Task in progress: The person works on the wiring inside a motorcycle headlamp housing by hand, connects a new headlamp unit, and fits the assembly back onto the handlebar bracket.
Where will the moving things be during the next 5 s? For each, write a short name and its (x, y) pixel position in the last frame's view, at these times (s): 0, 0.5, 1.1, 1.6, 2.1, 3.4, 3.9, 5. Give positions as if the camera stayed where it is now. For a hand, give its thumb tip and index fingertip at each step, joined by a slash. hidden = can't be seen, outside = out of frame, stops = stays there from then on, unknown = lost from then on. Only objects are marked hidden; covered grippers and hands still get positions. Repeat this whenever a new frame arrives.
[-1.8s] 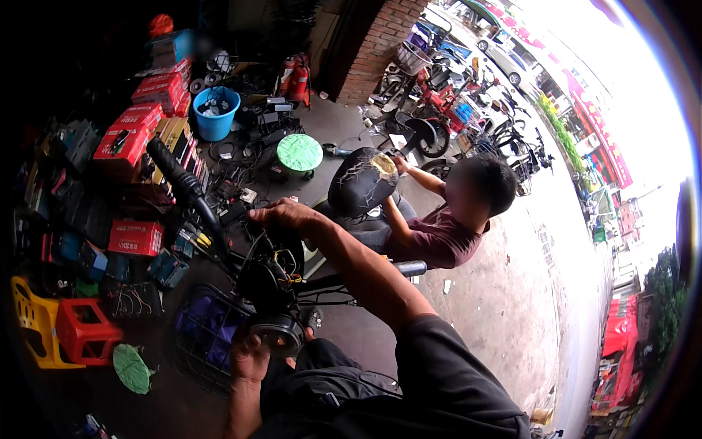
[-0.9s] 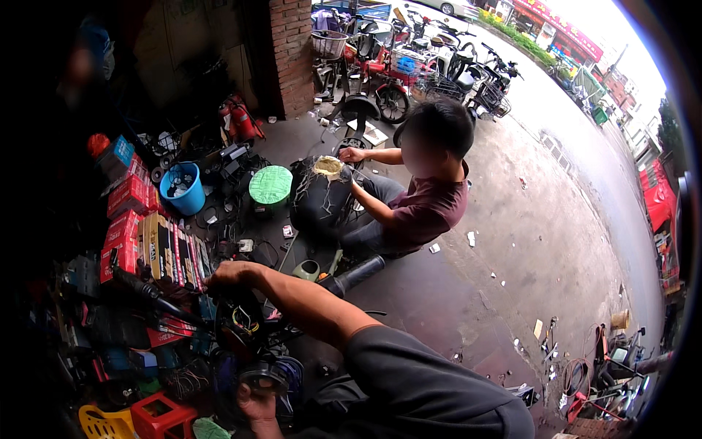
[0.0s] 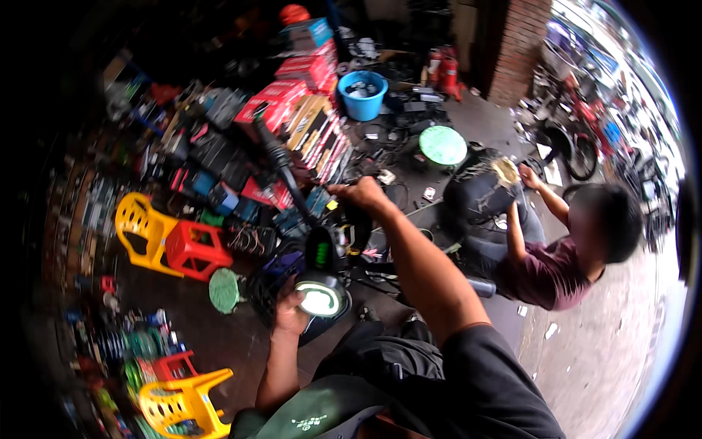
black round headlamp unit with display: (320, 280) (325, 279) (324, 277) (319, 278) (319, 278) (293, 277) stops
left hand: (297, 296)/(303, 278) (307, 298)/(314, 281) (303, 292)/(320, 276) (292, 292)/(311, 276) (292, 292)/(306, 277) (265, 279)/(280, 264) stops
right hand: (328, 191)/(340, 193) (331, 197)/(344, 198) (370, 211)/(391, 210) (385, 252)/(396, 244) (382, 255)/(396, 249) (366, 252)/(372, 238) stops

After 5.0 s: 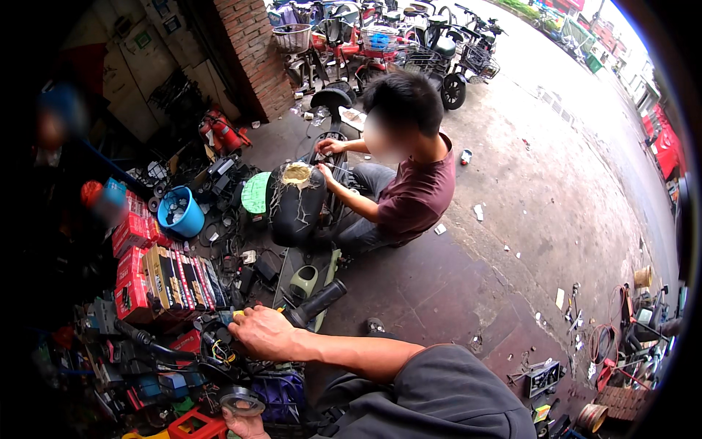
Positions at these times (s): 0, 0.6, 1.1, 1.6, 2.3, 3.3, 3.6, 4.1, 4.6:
black round headlamp unit with display: (238, 394) hidden hidden (224, 387) (248, 378) (234, 392) stops
left hand: (221, 410)/(223, 396) outside outside outside (243, 402)/(243, 385) (217, 405)/(221, 388) stops
right hand: (240, 344)/(238, 330) outside unknown

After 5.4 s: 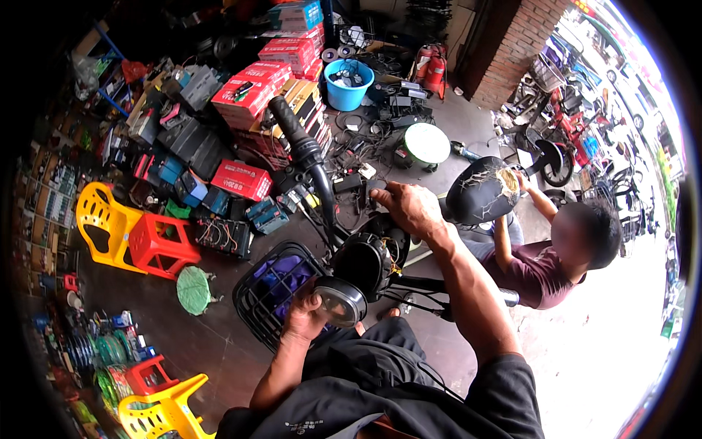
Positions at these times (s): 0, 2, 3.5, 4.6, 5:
black round headlamp unit with display: (349, 285) (347, 278) (370, 263) stops
left hand: (314, 299)/(326, 282) (312, 291)/(321, 259) (382, 295)/(333, 262) (349, 283)/(349, 266) (356, 280)/(345, 252)
right hand: (374, 193)/(390, 200) (382, 289)/(378, 240) (379, 279)/(394, 228) stops

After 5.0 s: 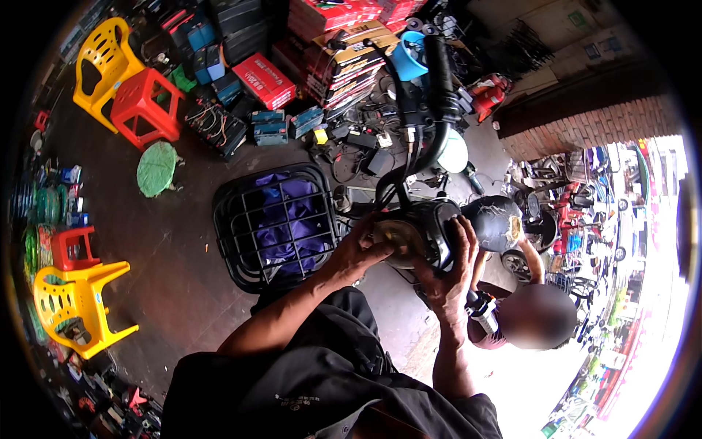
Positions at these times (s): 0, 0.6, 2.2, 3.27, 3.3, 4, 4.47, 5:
black round headlamp unit with display: (417, 236) (430, 234) (420, 230) (416, 228) (418, 230) (390, 209) (388, 206) (394, 211)
left hand: (394, 248)/(384, 212) (419, 269)/(408, 214) (403, 270)/(381, 204) (389, 245)/(369, 179) (390, 246)/(371, 181) (383, 246)/(363, 182) (377, 242)/(362, 181) (386, 247)/(369, 186)
right hand: (417, 259)/(454, 221) (409, 266)/(447, 223) (395, 265)/(456, 218) (446, 237)/(496, 202) (454, 233)/(503, 200) (446, 186)/(465, 166) (452, 185)/(464, 167) (453, 189)/(462, 170)

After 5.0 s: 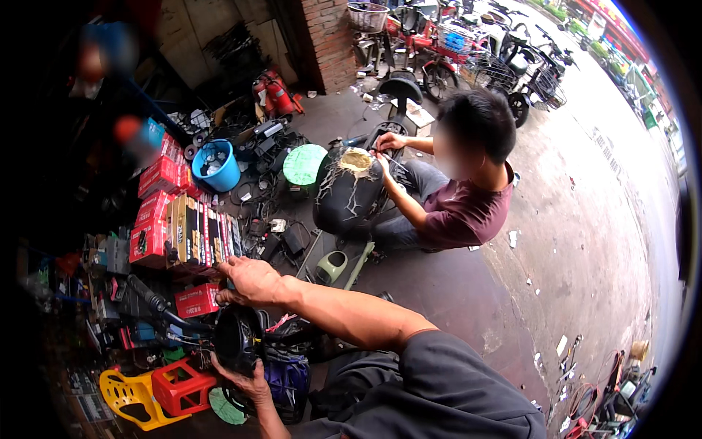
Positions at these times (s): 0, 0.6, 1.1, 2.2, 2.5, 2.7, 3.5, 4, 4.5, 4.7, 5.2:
left hand: (257, 361)/(211, 354) (272, 353)/(220, 350) (283, 350)/(224, 348) (273, 361)/(221, 350) (273, 361)/(222, 350) (271, 360)/(223, 349) (265, 363)/(218, 352) stops
right hand: (221, 302)/(224, 270) (229, 307)/(226, 273) (261, 348)/(227, 301) (281, 339)/(257, 300) (278, 336)/(255, 297) (281, 337)/(253, 296) (268, 344)/(242, 292) (241, 299)/(247, 277) (249, 297)/(258, 276) stops

